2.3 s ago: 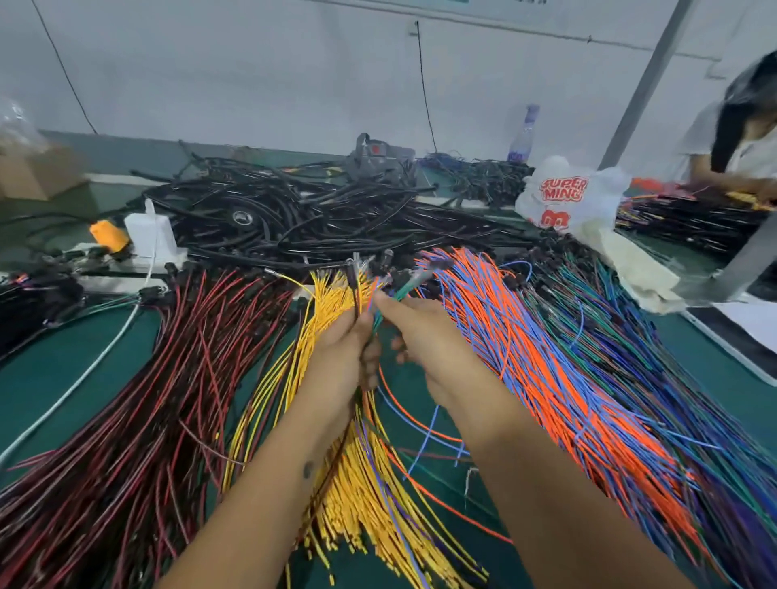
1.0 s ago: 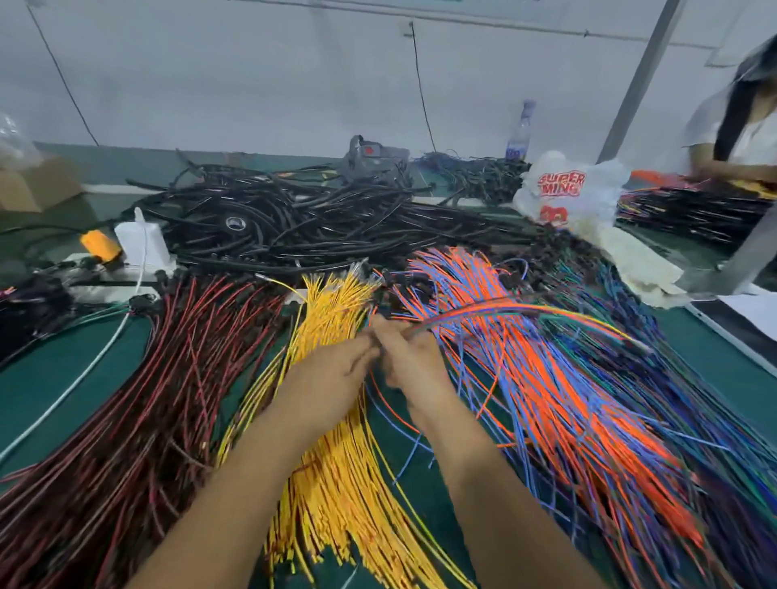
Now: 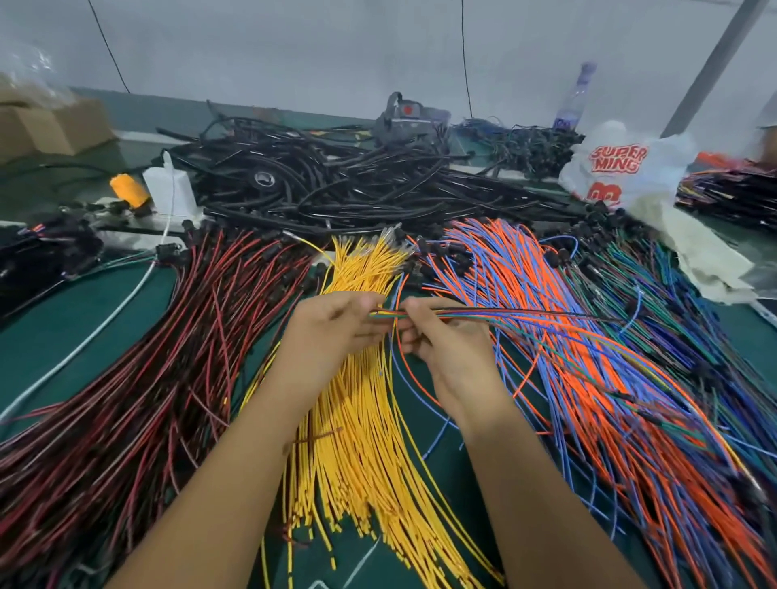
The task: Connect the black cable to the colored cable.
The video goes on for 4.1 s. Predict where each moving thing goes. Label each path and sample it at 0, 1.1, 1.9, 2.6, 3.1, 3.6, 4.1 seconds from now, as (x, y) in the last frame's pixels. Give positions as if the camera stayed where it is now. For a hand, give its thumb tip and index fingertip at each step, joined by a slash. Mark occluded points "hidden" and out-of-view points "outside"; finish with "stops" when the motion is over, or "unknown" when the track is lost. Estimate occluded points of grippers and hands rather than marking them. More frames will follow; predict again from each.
multicolored wire bundle with connectors: (552, 323) (565, 323) (561, 324) (573, 326) (580, 325) (574, 331) (570, 330)
black cable sleeve: hidden (276, 220) (256, 246) (240, 334) (250, 335) stops
left hand: (368, 292)/(384, 295) (367, 229)/(380, 210) (321, 238)/(278, 268) (383, 279)/(372, 297) (391, 300)/(393, 293) (385, 305)/(391, 304) (389, 308)/(397, 309)
right hand: (407, 303)/(403, 308) (406, 306)/(403, 311) (415, 302)/(410, 311) (414, 301)/(411, 310) (413, 302)/(406, 308) (403, 304)/(394, 307) (398, 316)/(395, 311)

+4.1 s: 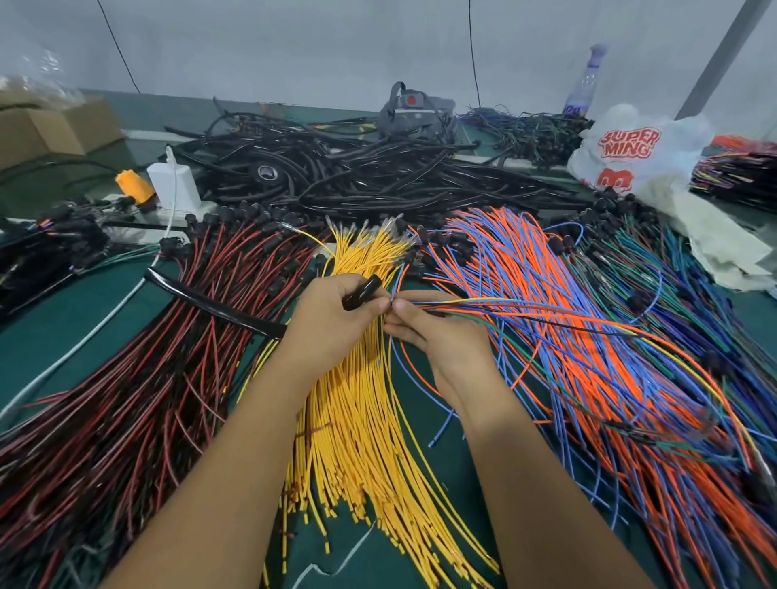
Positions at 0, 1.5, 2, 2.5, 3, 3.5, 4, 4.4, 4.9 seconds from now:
black cable sleeve: (253, 323) (246, 318) (261, 289) (259, 295) (251, 280) (266, 292) (266, 306) (258, 314) (272, 308)
left hand: (387, 298)/(394, 297) (390, 301)/(401, 297) (387, 298)/(400, 287) (390, 305)/(399, 294) (394, 308)/(388, 309) (388, 307)/(371, 325) (395, 303)/(378, 316) (393, 306)/(399, 299) (396, 311)/(406, 298)
right hand: (397, 306)/(393, 300) (409, 298)/(410, 292) (404, 302)/(404, 297) (402, 299)/(407, 295) (399, 305)/(405, 299) (396, 303)/(401, 296) (402, 296)/(407, 290) (401, 303)/(405, 301) (438, 273)/(418, 296)

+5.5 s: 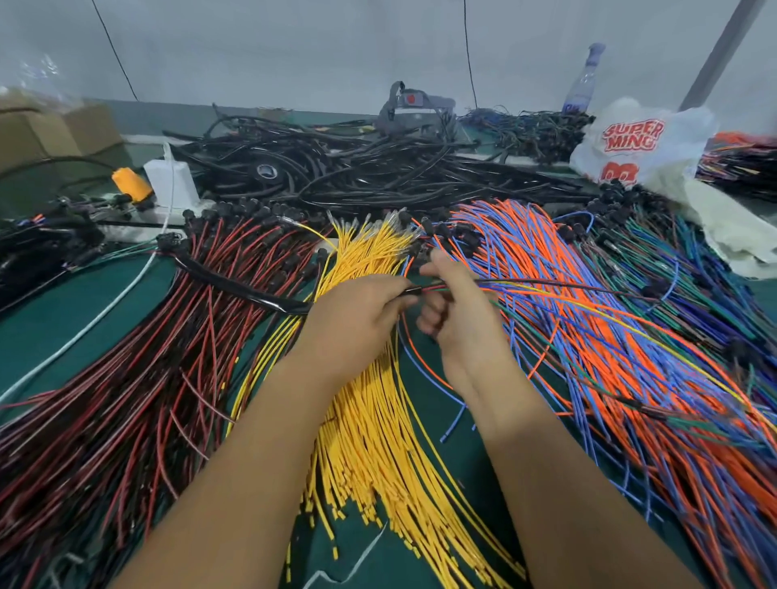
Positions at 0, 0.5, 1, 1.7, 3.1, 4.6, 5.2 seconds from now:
multicolored wire bundle with connectors: (559, 295) (548, 291) (530, 289) (531, 287) (536, 288) (499, 290) (482, 264)
black cable sleeve: (282, 305) (287, 298) (278, 290) (308, 278) (335, 279) (282, 316) (264, 322)
left hand: (409, 291)/(407, 303) (417, 298)/(409, 297) (406, 293)/(396, 289) (374, 260)/(337, 287) (372, 297)/(365, 263) (438, 308)/(435, 293) (418, 280)/(409, 292)
right hand: (431, 252)/(426, 275) (446, 252)/(420, 280) (452, 248)/(428, 282) (474, 251)/(438, 279) (490, 256)/(460, 281) (470, 247)/(425, 266) (543, 203)/(541, 237)

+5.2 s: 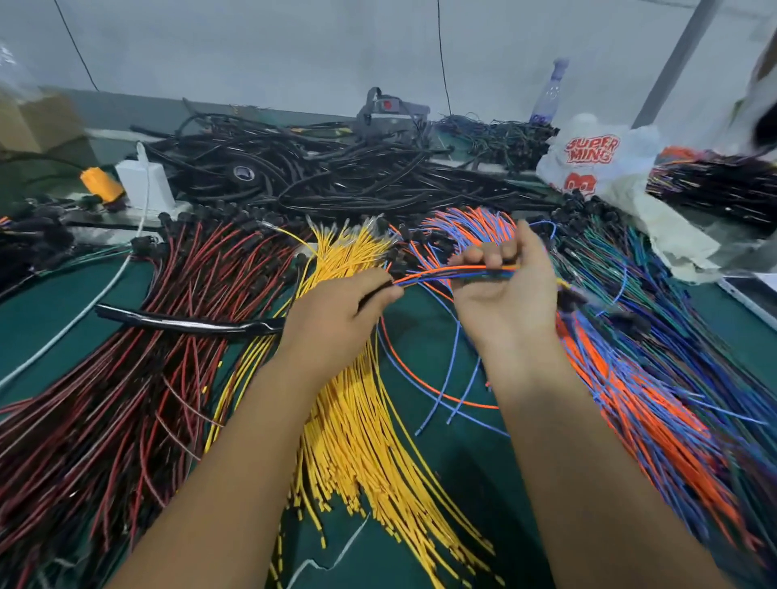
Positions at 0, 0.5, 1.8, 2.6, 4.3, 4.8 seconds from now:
multicolored wire bundle with connectors: (455, 272) (446, 263) (422, 284) (434, 285) hidden outside
black cable sleeve: (249, 328) (233, 324) (235, 312) (258, 324) (268, 330) (51, 78)
left hand: (397, 287)/(389, 297) (388, 293)/(373, 298) (380, 296)/(375, 290) (391, 297)/(392, 286) (409, 312)/(401, 304) (84, 80)/(84, 121)
right hand: (510, 217)/(507, 249) (463, 222)/(464, 242) (425, 252)/(407, 276) (376, 266)/(374, 282) unknown

